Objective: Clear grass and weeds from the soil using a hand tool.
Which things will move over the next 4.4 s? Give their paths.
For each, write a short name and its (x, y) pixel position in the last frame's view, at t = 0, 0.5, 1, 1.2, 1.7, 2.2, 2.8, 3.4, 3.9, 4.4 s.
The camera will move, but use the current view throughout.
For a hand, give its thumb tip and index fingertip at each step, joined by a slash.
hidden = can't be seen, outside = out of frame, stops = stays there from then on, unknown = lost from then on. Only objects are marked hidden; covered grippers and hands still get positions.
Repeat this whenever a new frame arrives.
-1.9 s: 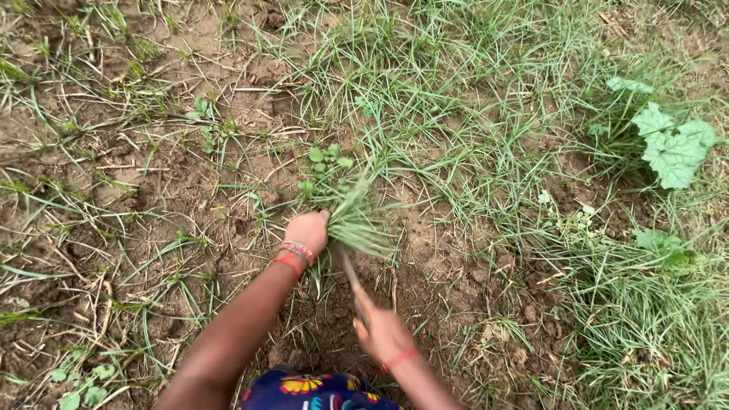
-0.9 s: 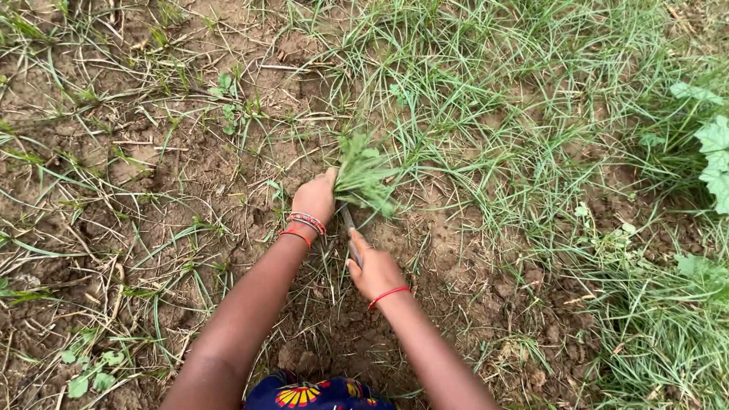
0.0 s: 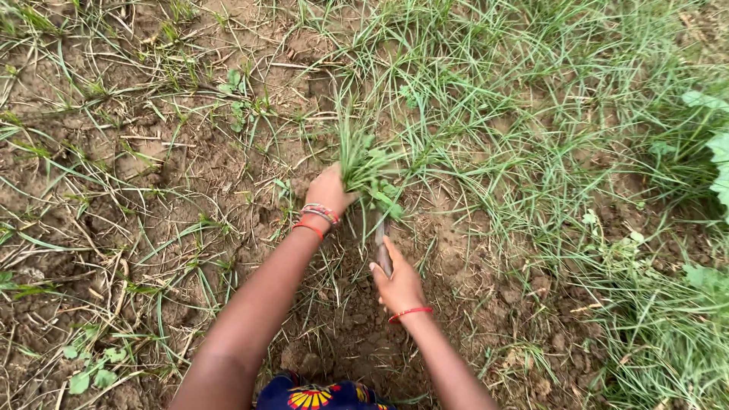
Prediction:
hand sickle with wooden handle: (380, 240) (367, 220) (373, 249) (400, 241) (402, 290) (392, 251) (427, 307) (411, 271) (421, 290) (389, 226)
bunch of grass and leafy weeds: (359, 163) (379, 165) (362, 162) (364, 152) (361, 153) (402, 196) (398, 198) (414, 201) (360, 166) (403, 162)
left hand: (354, 193)/(338, 172) (350, 180)/(351, 169) (351, 184)/(347, 171) (360, 177)/(358, 163) (341, 181)/(335, 171) (370, 203)/(369, 198) (385, 219)/(378, 215) (387, 217)/(385, 215) (369, 198)/(358, 195) (378, 186)/(369, 170)
right hand: (373, 270)/(390, 237) (362, 256)/(369, 220) (369, 295)/(383, 252) (389, 282)/(409, 251) (393, 338)/(410, 299) (385, 288)/(395, 253) (416, 348)/(432, 314) (407, 315)/(419, 280) (417, 327)/(430, 294) (381, 261)/(394, 231)

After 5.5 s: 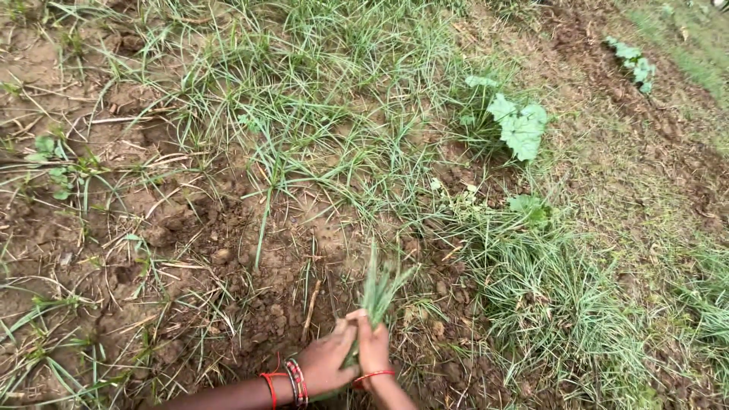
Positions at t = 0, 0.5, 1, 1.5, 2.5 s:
hand sickle with wooden handle: hidden (358, 328) (348, 315) (398, 281) (493, 278)
bunch of grass and leafy weeds: (376, 302) (579, 266) hidden hidden hidden
left hand: (353, 362)/(351, 329) (347, 348)/(354, 319) (319, 362)/(317, 340) (322, 348)/(330, 293) (295, 346)/(306, 297)
right hand: (361, 314)/(348, 325) (565, 281)/(593, 252) (364, 358)/(377, 336) (444, 290)/(429, 282) (529, 320)/(509, 288)

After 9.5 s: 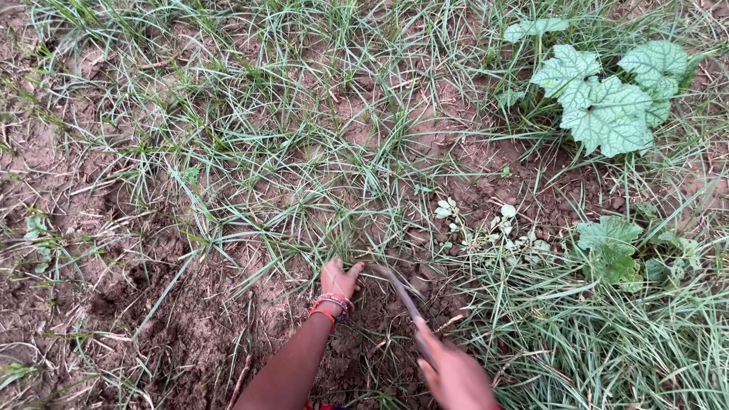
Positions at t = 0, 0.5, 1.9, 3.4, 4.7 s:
hand sickle with wooden handle: (412, 311) (439, 331) (420, 362) (368, 307) (387, 309)
small bunch of grass: (339, 251) (334, 252) (330, 309) (328, 253) (324, 250)
left hand: (362, 264)/(345, 265) (359, 271)/(348, 271) (329, 331)/(315, 327) (320, 270)/(317, 256) (321, 269)/(315, 255)
right hand: (419, 363)/(417, 315) (450, 390)/(452, 345) (447, 392)/(444, 375) (387, 359)/(380, 319) (398, 362)/(396, 319)

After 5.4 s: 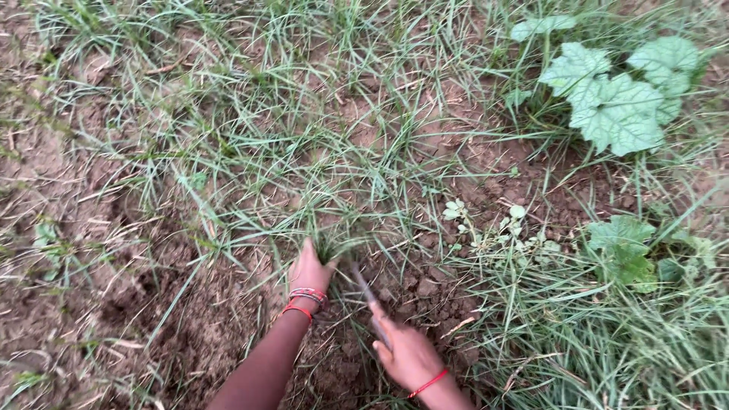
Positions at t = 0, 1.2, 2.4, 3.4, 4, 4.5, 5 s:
hand sickle with wooden handle: (370, 300) (351, 282) (364, 266) (357, 278) (329, 257) (330, 253) (351, 359)
small bunch of grass: (327, 247) (296, 248) (265, 235) (290, 219) (282, 216) (299, 203) (324, 250)
left hand: (340, 261)/(312, 246) (315, 256)/(282, 248) (294, 248)/(278, 242) (310, 237)/(300, 232) (303, 224)/(279, 233) (300, 221)/(289, 212) (321, 283)/(304, 274)
right hand: (378, 344)/(377, 303) (360, 328)/(359, 285) (374, 316)/(376, 275) (368, 316)/(362, 277) (337, 295)/(337, 258) (342, 298)/(338, 259) (388, 398)/(363, 348)

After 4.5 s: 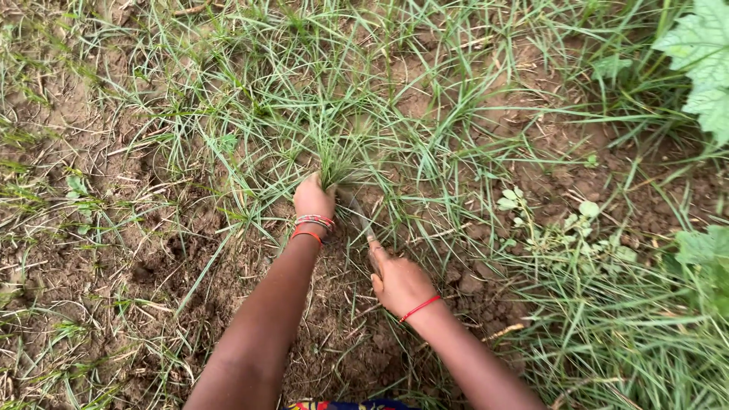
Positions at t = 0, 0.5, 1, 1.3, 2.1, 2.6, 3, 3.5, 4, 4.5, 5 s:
hand sickle with wooden handle: (367, 230) (389, 355) (578, 390) (583, 366) (573, 366) (568, 353) (573, 356) (649, 354) (614, 299) (460, 308) (410, 297)
small bunch of grass: (333, 169) (357, 222) outside hidden hidden hidden hidden hidden hidden hidden hidden
left hand: (332, 188)/(321, 177) (352, 258)/(334, 246) outside/(715, 348) (593, 234)/(574, 202) (572, 249)/(565, 255) (551, 270)/(547, 271) (546, 287)/(548, 274) (537, 336)/(513, 306) (307, 282)/(311, 253) (273, 305)/(289, 281) (310, 235)/(303, 224)
right hand: (376, 280)/(374, 237) (428, 402)/(402, 343) outside/(586, 382) outside/(598, 381) outside/(588, 390) outside/(587, 372) outside/(610, 376) outside/(667, 371) (585, 340)/(609, 310) (506, 359)/(477, 310) (433, 363)/(423, 314)

